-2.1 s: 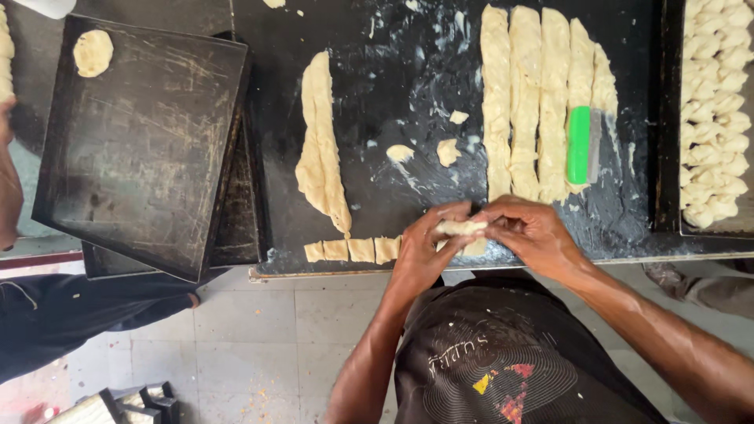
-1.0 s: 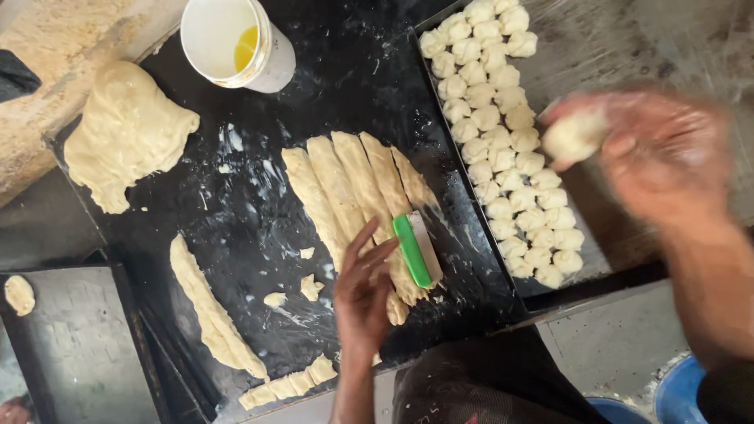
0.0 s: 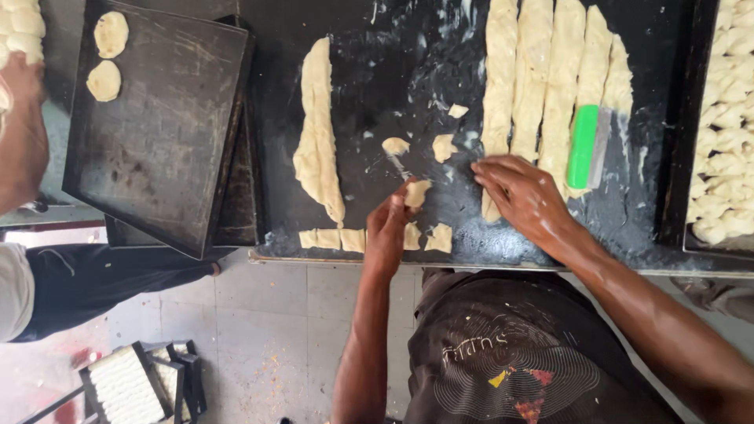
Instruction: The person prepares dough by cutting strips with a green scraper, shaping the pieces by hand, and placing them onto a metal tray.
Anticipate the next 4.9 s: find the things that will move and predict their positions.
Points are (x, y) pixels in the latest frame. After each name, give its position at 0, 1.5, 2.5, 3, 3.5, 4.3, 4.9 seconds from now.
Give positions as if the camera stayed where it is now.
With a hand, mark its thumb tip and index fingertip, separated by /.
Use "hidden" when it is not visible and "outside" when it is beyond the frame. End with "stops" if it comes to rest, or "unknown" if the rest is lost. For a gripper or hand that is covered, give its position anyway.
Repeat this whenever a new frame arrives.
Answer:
small dough piece: (416, 193) (429, 225) (677, 163) hidden hidden hidden hidden
small dough piece: (410, 237) (410, 237) (410, 237) (410, 237) (402, 232) (451, 253) (448, 228)
left hand: (408, 201)/(415, 185) (435, 236)/(434, 215) (628, 192)/(655, 165) (413, 194)/(412, 182) (404, 252)/(409, 232) (438, 253)/(449, 228) (425, 247)/(436, 228)
right hand: (477, 184)/(476, 170) (446, 235)/(443, 211) (688, 172)/(682, 156) outside (523, 206)/(528, 176) (462, 257)/(463, 237) (445, 248)/(446, 224)

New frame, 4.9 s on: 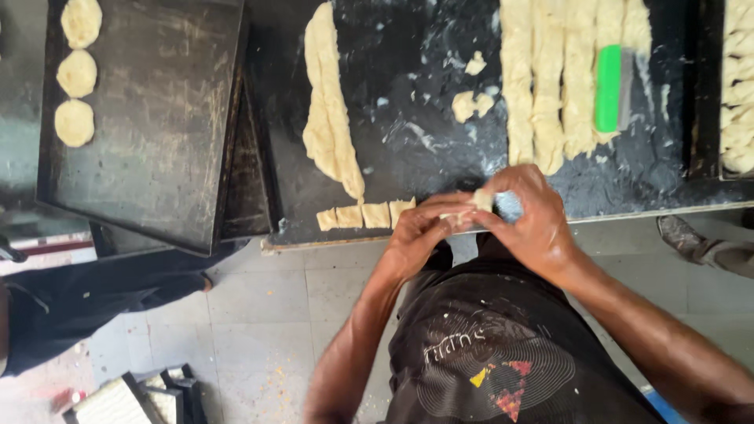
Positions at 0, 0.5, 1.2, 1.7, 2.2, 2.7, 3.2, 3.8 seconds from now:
small dough piece: (476, 204) (560, 285) (700, 126) hidden hidden hidden hidden hidden
small dough piece: (402, 211) (402, 211) (402, 211) (402, 211) (412, 210) (392, 201) (439, 215) (462, 197)
left hand: (457, 222)/(466, 203) (492, 195)/(485, 180) (643, 156)/(672, 132) (421, 191)/(422, 174) (400, 226)/(419, 204) (389, 211)/(394, 193) (442, 221)/(447, 193) (460, 210)/(459, 187)
right hand: (477, 222)/(479, 197) (544, 252)/(523, 243) (698, 143)/(693, 122) outside (517, 132)/(508, 102) (514, 158)/(512, 147) (445, 217)/(445, 198) (474, 211)/(466, 204)

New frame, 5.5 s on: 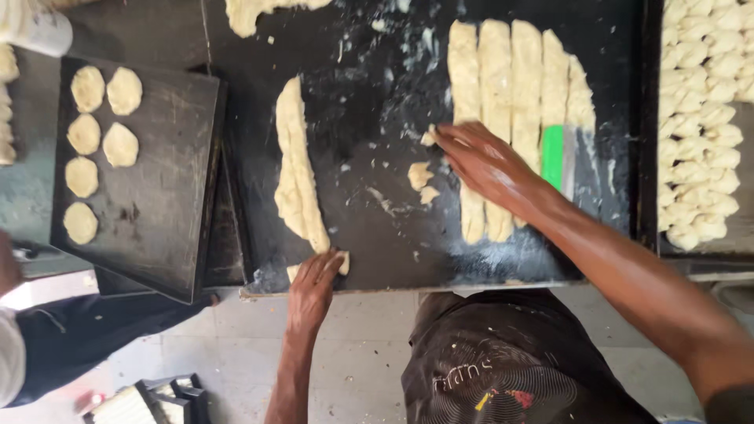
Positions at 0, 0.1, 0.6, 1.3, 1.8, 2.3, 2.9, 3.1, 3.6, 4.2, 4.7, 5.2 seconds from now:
small dough piece: (342, 263) (342, 256) (378, 253) (417, 260) (417, 264) (434, 230) (616, 241) outside hidden hidden hidden hidden
small dough piece: (315, 270) (315, 270) (315, 270) (315, 270) (315, 270) (315, 270) (315, 270) (315, 270) (315, 270) (333, 227) (425, 220) (409, 260)
left hand: (329, 273)/(340, 255) (326, 267)/(334, 250) (367, 261)/(366, 241) (400, 282)/(407, 246) (397, 286)/(407, 271) (437, 249)/(434, 237) (579, 245)/(604, 227) (507, 207)/(522, 203) (328, 288)/(317, 264) (332, 244)/(330, 220) (422, 223)/(426, 208) (406, 271)/(426, 252)
right hand: (457, 162)/(446, 145) (434, 149)/(429, 142) (411, 197)/(413, 192) (414, 273)/(413, 251) (414, 284)/(413, 261) (467, 286)/(455, 265) (661, 239)/(647, 221) outside (744, 124)/outside (408, 197)/(409, 190) (443, 279)/(441, 262) (420, 292)/(405, 277)

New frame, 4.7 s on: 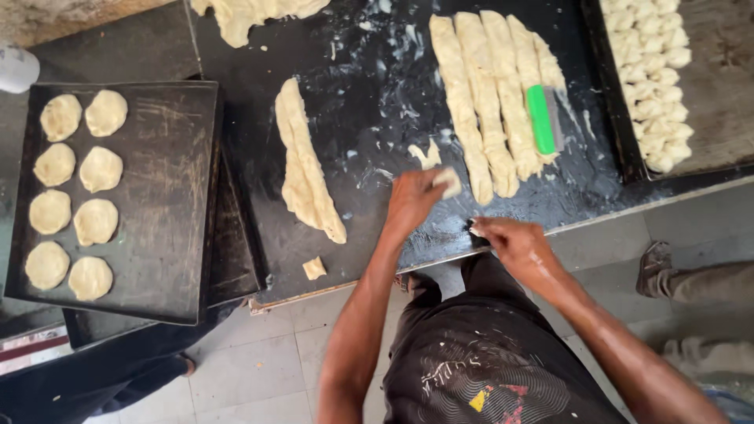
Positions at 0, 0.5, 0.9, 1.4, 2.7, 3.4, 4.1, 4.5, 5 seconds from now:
small dough piece: (447, 181) (447, 214) (469, 208) (519, 180) hidden hidden hidden hidden hidden
small dough piece: (313, 269) (313, 269) (313, 269) (313, 269) hidden (369, 227) (419, 225) (472, 212) (657, 113)
ragged dough scrap: (426, 154) (426, 154) (426, 154) (426, 154) (426, 154) (411, 156) hidden hidden hidden
left hand: (447, 182)/(446, 169) (446, 226)/(460, 206) (470, 220)/(466, 195) (507, 187)/(509, 178) (326, 256)/(326, 245) (372, 234)/(367, 218) (418, 229)/(424, 209) (471, 220)/(472, 203) (566, 171)/(560, 139)
right hand: (479, 230)/(474, 215) (468, 239)/(453, 224) (484, 219)/(476, 212) (538, 197)/(528, 178) (468, 131)/(452, 128) (413, 157)/(412, 152) (432, 224)/(432, 203) (493, 232)/(483, 209) (669, 115)/(671, 102)

